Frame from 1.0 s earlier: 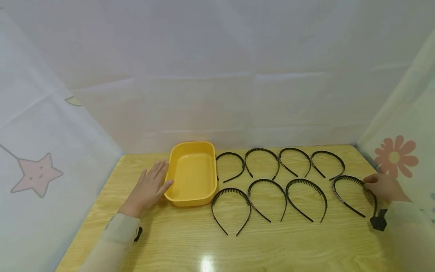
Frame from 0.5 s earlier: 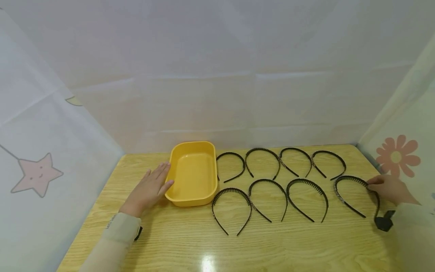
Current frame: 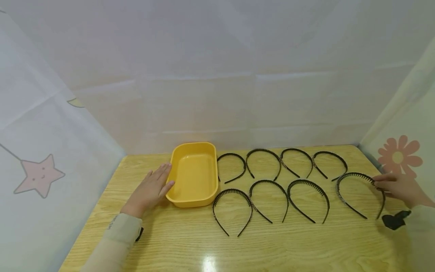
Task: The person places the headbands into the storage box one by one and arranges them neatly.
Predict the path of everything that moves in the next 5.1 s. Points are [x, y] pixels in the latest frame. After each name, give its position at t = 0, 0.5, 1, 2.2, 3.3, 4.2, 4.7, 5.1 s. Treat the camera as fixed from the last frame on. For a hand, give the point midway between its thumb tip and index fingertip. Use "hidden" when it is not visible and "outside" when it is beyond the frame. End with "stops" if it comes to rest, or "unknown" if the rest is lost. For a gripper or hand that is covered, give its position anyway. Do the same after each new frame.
black toothed headband: [360, 193] [352, 183] [332, 172] [271, 159] [224, 163] [197, 169] [194, 173] [190, 179]
right hand: [370, 179] [361, 172] [342, 165] [285, 157] [237, 157] [206, 160] [198, 163] [197, 165]

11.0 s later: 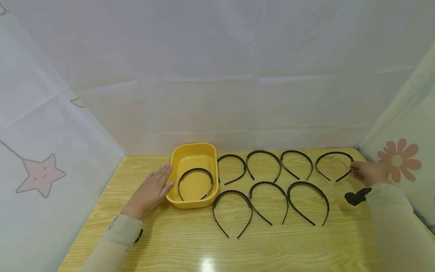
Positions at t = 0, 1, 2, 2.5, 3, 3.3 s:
black toothed headband: [334, 165] [325, 154] [294, 145] [271, 145] [250, 149] hidden
right hand: [346, 161] [338, 149] [305, 146] [283, 147] [262, 151] unknown

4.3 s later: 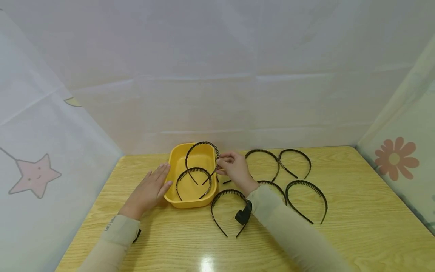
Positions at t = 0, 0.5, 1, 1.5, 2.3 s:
black toothed headband: [202, 162] [195, 168] stops
right hand: [212, 158] [202, 163] stops

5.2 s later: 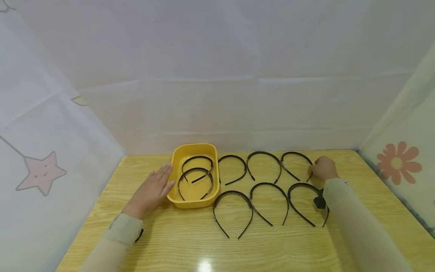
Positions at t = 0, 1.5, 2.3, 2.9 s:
black toothed headband: [297, 165] [298, 162] [288, 154] hidden
right hand: [308, 166] [308, 162] [301, 154] unknown

